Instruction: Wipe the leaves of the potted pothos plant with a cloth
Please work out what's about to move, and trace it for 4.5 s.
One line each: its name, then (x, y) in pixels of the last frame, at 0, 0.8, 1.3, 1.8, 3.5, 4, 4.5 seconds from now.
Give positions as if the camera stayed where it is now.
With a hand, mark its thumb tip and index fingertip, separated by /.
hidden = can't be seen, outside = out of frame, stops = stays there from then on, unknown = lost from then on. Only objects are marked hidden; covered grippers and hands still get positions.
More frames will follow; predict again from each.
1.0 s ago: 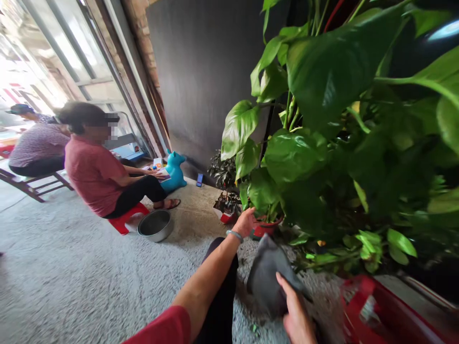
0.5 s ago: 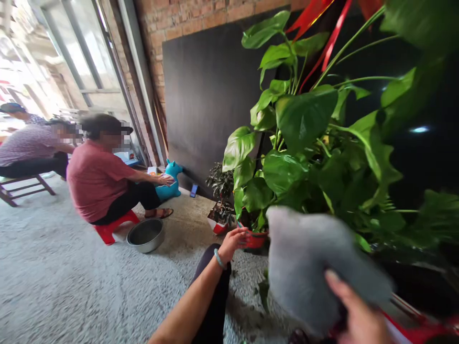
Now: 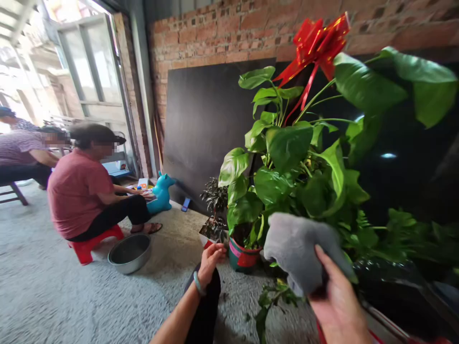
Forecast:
gray cleaning cloth: (303, 248) (241, 200) (332, 196) (368, 214) (282, 261) (293, 209) (324, 222)
left hand: (223, 248)/(222, 247) (224, 251)/(223, 248) (223, 248)/(221, 247) (226, 249)/(223, 248) (278, 282)/(273, 259) (286, 225)/(271, 209) (295, 228)/(289, 207)
right hand: (311, 244)/(313, 242) (238, 204)/(247, 203) (316, 213)/(331, 211) (347, 216)/(367, 220) (281, 263)/(280, 255) (288, 244)/(286, 244) (285, 249)/(284, 251)

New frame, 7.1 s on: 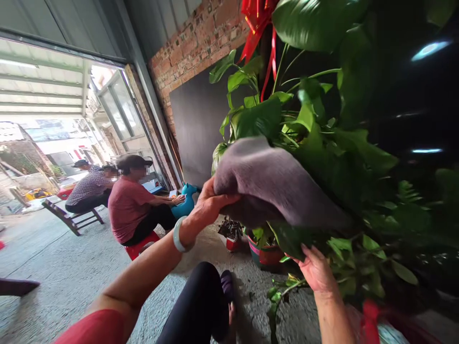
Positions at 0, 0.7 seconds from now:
gray cleaning cloth: (276, 186) (245, 210)
left hand: (244, 199)/(241, 184) (227, 224)/(233, 209)

